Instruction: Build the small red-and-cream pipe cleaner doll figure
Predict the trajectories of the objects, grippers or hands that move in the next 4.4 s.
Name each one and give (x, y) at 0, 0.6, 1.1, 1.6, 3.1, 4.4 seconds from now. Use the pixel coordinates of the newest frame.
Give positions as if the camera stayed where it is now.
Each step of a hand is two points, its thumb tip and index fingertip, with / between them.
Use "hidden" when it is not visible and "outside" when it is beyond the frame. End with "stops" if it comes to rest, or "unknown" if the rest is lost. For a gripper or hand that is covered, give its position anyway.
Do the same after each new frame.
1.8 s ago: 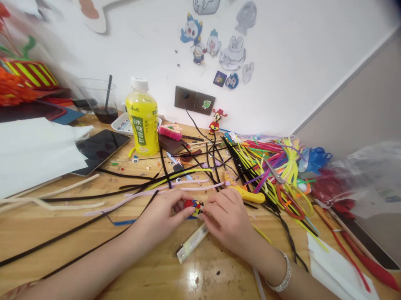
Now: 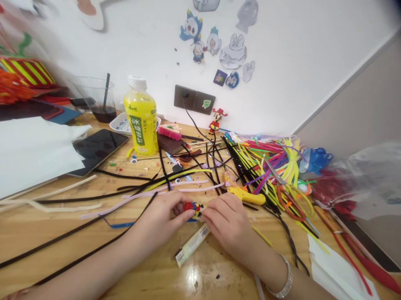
left hand: (193, 210)/(194, 208) (192, 210)/(193, 209) (193, 210)/(192, 209) (193, 209)/(193, 209) (192, 207)/(194, 204) (190, 203)/(195, 194)
right hand: (205, 217)/(203, 217) (205, 216)/(202, 218) (205, 220)/(201, 221) (206, 219)/(202, 217) (213, 211)/(208, 207) (199, 225)/(205, 212)

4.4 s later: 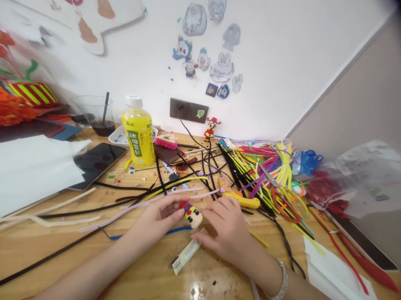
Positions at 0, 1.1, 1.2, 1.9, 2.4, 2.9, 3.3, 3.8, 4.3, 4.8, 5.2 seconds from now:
red-and-cream pipe cleaner doll: (191, 214) (192, 215) (192, 216) (191, 217) (189, 216) (189, 219) (189, 219) (192, 218) (192, 221) (192, 223) (194, 218)
left hand: (186, 210)/(191, 201) (194, 222)/(187, 212) (193, 223)/(187, 213) (194, 223)/(185, 217) (195, 221)/(182, 219) (196, 222)/(183, 220) (199, 222)/(184, 221) (200, 225)/(188, 221) (199, 229)/(189, 222) (196, 230)/(189, 223) (189, 217)/(190, 203)
right hand: (195, 232)/(201, 219) (205, 222)/(202, 217) (205, 222)/(201, 218) (205, 231)/(197, 224) (199, 229)/(197, 225) (203, 229)/(196, 223) (205, 227)/(196, 220) (204, 232)/(200, 220) (206, 234)/(202, 229) (208, 234)/(203, 234) (206, 238)/(206, 217)

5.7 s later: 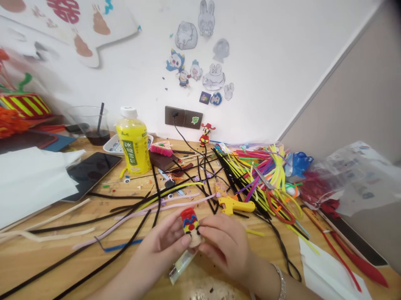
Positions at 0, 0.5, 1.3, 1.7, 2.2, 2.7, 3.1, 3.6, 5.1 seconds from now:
red-and-cream pipe cleaner doll: (191, 227) (194, 231) (194, 231) (196, 235) (194, 237) (193, 234) (193, 237) (189, 234) (194, 231)
left hand: (192, 235)/(195, 208) (197, 241)/(201, 215) (199, 238)/(203, 218) (200, 243)/(206, 219) (199, 230)/(205, 220) (197, 236)/(201, 217) (197, 246)/(200, 229) (193, 240)/(194, 235) (197, 248)/(186, 249)
right hand: (202, 246)/(198, 234) (206, 235)/(200, 236) (204, 232)/(200, 233) (201, 228)/(200, 219) (199, 232)/(198, 222) (197, 241)/(195, 226) (199, 246)/(194, 229) (197, 238)/(192, 227) (200, 237)/(192, 209)

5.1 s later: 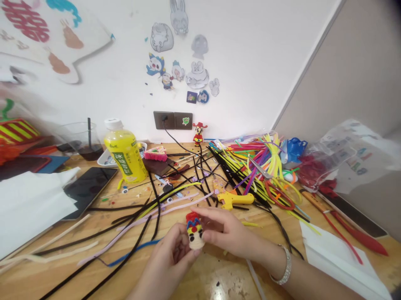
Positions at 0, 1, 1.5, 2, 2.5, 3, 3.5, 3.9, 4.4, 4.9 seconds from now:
red-and-cream pipe cleaner doll: (194, 231) (192, 226) (191, 223) (203, 203) (186, 220) (163, 215) (172, 235) (164, 228) (171, 235) (168, 231)
long yellow pipe cleaner: (247, 223) (247, 223) (247, 223) (203, 226) (157, 228) (197, 241) (158, 235) (190, 235) stops
short yellow pipe cleaner piece: hidden hidden hidden (239, 262) (239, 262) (222, 253) (203, 243) hidden hidden hidden
left hand: (199, 246)/(189, 249) (198, 235)/(197, 235) (196, 231)/(196, 238) unknown
right hand: (200, 237)/(189, 210) (198, 236)/(188, 214) (196, 232)/(188, 212) (207, 209)/(201, 195) (193, 229)/(186, 208) (236, 263)/(229, 253) (202, 236)/(204, 236) (218, 222)/(213, 221) (201, 227)/(202, 230) (205, 217)/(206, 217)

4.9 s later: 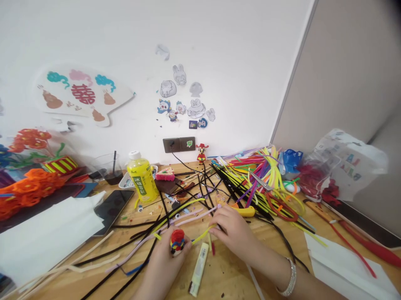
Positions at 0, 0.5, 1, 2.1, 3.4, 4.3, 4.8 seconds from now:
red-and-cream pipe cleaner doll: (177, 242) (180, 247) (183, 246) (185, 247) (182, 238) (186, 240) (185, 239)
long yellow pipe cleaner: (193, 242) (197, 245) (197, 246) (196, 255) (197, 243) stops
left hand: (190, 241)/(187, 243) (194, 243)/(190, 247) (200, 247)/(192, 249) (198, 258)/(195, 253) (204, 244)/(193, 254) (202, 247)/(197, 243) (203, 246)/(197, 245)
right hand: (209, 229)/(210, 229) (210, 232)/(211, 234) (210, 231)/(207, 237) (204, 252)/(197, 254) (203, 240)/(201, 239) (199, 238)/(202, 251) (200, 239)/(200, 249)

